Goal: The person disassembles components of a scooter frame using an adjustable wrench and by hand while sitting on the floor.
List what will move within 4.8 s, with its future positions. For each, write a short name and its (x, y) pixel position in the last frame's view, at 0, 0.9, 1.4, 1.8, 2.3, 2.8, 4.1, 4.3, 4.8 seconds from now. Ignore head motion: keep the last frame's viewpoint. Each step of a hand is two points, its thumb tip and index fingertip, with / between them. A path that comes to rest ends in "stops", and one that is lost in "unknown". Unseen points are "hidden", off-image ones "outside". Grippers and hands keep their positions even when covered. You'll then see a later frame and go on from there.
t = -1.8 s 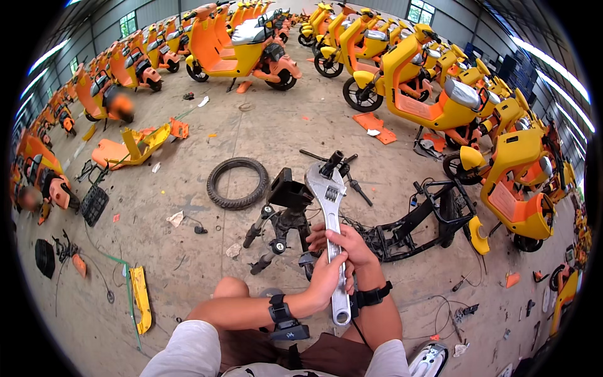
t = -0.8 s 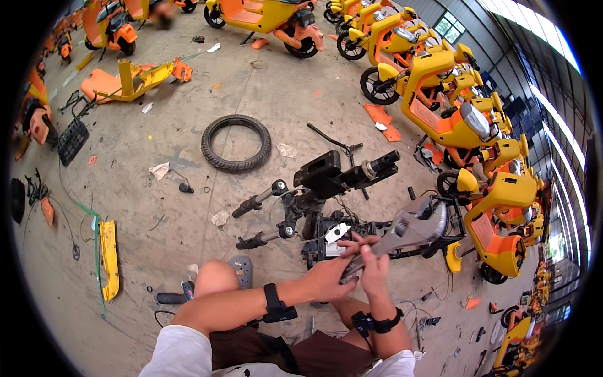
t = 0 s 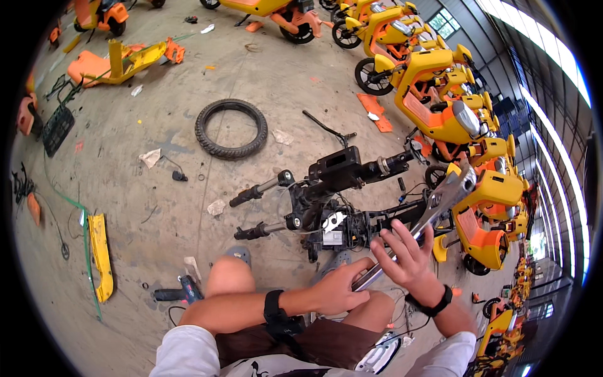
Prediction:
large silver adjustable wrench: (415, 231) (395, 68) (376, 91) (345, 111) (341, 177) (379, 231) (455, 233) (468, 202) (458, 129)
left hand: (367, 292)/(375, 268) (348, 224)/(345, 223) (352, 228)/(347, 227) (350, 227)/(343, 227) (315, 188)/(315, 190) (322, 193)/(320, 200) (350, 229)/(342, 227) (343, 233)/(330, 233) (338, 232)/(323, 232)
right hand: (383, 246)/(385, 246) (374, 56)/(383, 81) (355, 75)/(366, 92) (333, 108)/(340, 113) (350, 174)/(353, 165) (363, 224)/(374, 223) (441, 215)/(443, 193) (480, 176)/(457, 164) (454, 108)/(438, 119)

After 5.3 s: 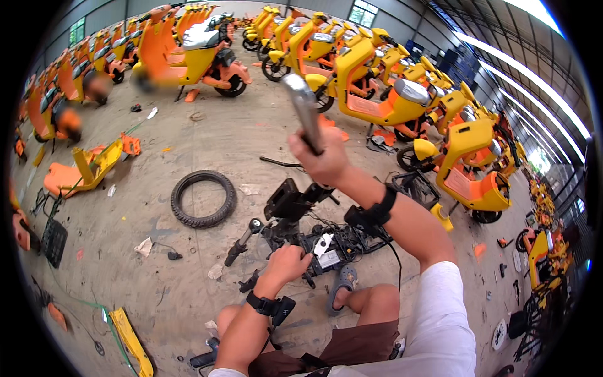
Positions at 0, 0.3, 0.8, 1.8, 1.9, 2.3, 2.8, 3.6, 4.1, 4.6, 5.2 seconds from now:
large silver adjustable wrench: (314, 141) (276, 175) (276, 208) (289, 232) (290, 233) (278, 212) (274, 203) (300, 207) (314, 216) (321, 237) (308, 248)
left hand: (311, 255)/(300, 260) (307, 256)/(296, 260) (306, 259)/(292, 262) (303, 256)/(291, 258) (301, 254)/(290, 255) (256, 231)/(258, 223) (229, 193)/(239, 198) (242, 216)/(260, 230) (293, 253)/(285, 253) (343, 281)/(336, 279) (293, 291)/(288, 276)
right hand: (288, 141)/(297, 146) (265, 182)/(274, 173) (268, 214)/(276, 205) (280, 244)/(289, 235) (282, 243)/(289, 234) (271, 222)/(280, 210) (266, 203)/(267, 194) (301, 233)/(312, 204) (304, 231)/(307, 218) (322, 211)/(296, 220) (300, 234)/(293, 247)

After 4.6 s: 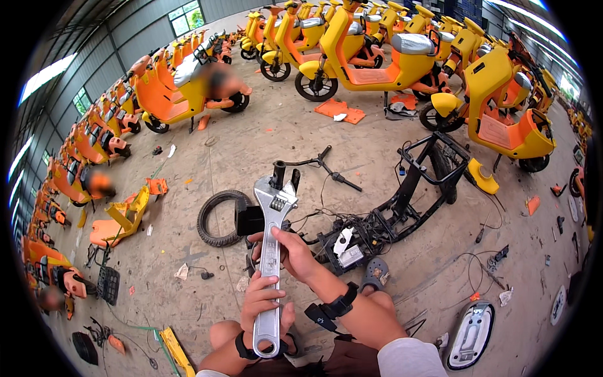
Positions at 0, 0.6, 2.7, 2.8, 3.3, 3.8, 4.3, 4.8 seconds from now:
large silver adjustable wrench: (270, 256) (276, 264) (242, 274) (238, 282) (187, 245) (192, 217) (200, 206) (221, 236)
left hand: (294, 305)/(277, 304) (266, 308)/(267, 291) (248, 299)/(213, 276) (230, 298)/(224, 292) (131, 241)/(150, 258) (146, 217)/(163, 230) (153, 199)/(165, 213) (199, 233)/(206, 246)
right hand: (278, 225)/(254, 238) (262, 251)/(261, 264) (259, 256)/(256, 260) (253, 262)/(250, 266) (303, 249)/(290, 263) (339, 225)/(331, 246) (350, 217)/(340, 235) (340, 214)/(330, 231)

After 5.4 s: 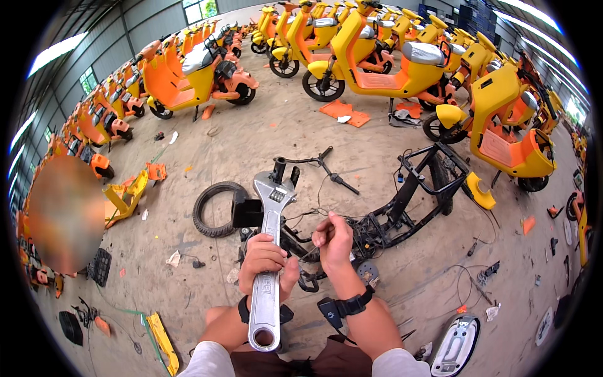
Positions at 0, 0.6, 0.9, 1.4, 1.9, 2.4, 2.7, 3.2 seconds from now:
large silver adjustable wrench: (269, 253) (210, 260) (170, 239) (188, 199) (206, 174) (212, 191) (218, 225) (292, 253)
left hand: (293, 259)/(279, 266) (191, 268)/(194, 281) (120, 231)/(131, 244) (134, 193)/(145, 202) (160, 153)/(165, 164) (168, 180)/(173, 193) (190, 230)/(191, 239) (321, 274)/(314, 272)
right hand: (333, 212)/(321, 230) (320, 213)/(310, 230) (325, 214)/(313, 231) (331, 214)/(318, 231) (330, 213)/(316, 230) (325, 211)/(313, 227) (320, 211)/(306, 228) (327, 210)/(315, 226)

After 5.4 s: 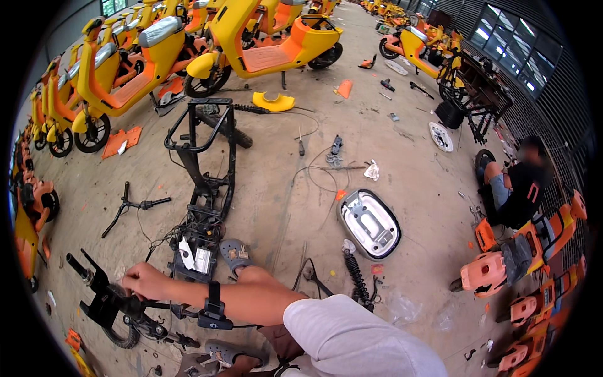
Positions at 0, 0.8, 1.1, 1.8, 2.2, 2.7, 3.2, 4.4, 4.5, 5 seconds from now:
large silver adjustable wrench: hidden hidden hidden (160, 351) (156, 344) (133, 349) hidden (48, 276) (51, 282) (83, 336)
right hand: (124, 280)/(134, 294) (167, 352)/(162, 348) (167, 363)/(163, 356) (166, 357)/(162, 351) (157, 340)/(154, 336) (122, 349)/(122, 344) unknown

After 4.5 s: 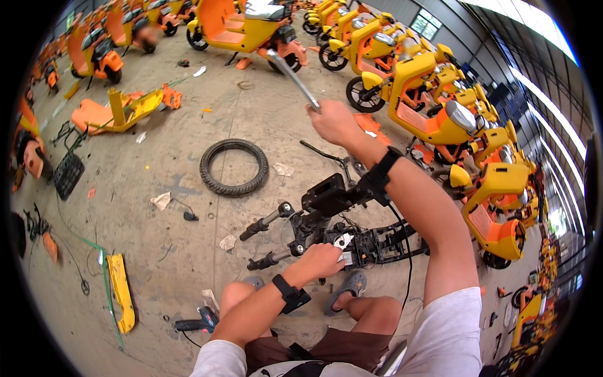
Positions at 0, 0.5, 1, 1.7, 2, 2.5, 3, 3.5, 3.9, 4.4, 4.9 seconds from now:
large silver adjustable wrench: (322, 113) (303, 171) (332, 237) (343, 252) (360, 254) (360, 255) (358, 249) (361, 247) (384, 232) (389, 228) (457, 277)
left hand: (345, 261)/(334, 259) (335, 263)/(323, 260) (308, 214)/(311, 225) (334, 267)/(338, 277) (363, 282)/(364, 275) (363, 278)/(360, 274) (364, 262)/(359, 275) (334, 219)/(338, 223) (347, 190)/(347, 185) (314, 324)/(313, 325) (348, 339)/(350, 342)
right hand: (310, 109)/(317, 115) (296, 176)/(303, 170) (320, 231)/(330, 228) (326, 245)/(341, 241) (351, 239)/(357, 231) (374, 288)/(359, 292) (348, 281)/(337, 286) (347, 287)/(345, 277) (361, 276)/(362, 266) (367, 268)/(368, 259) (435, 299)/(437, 289)

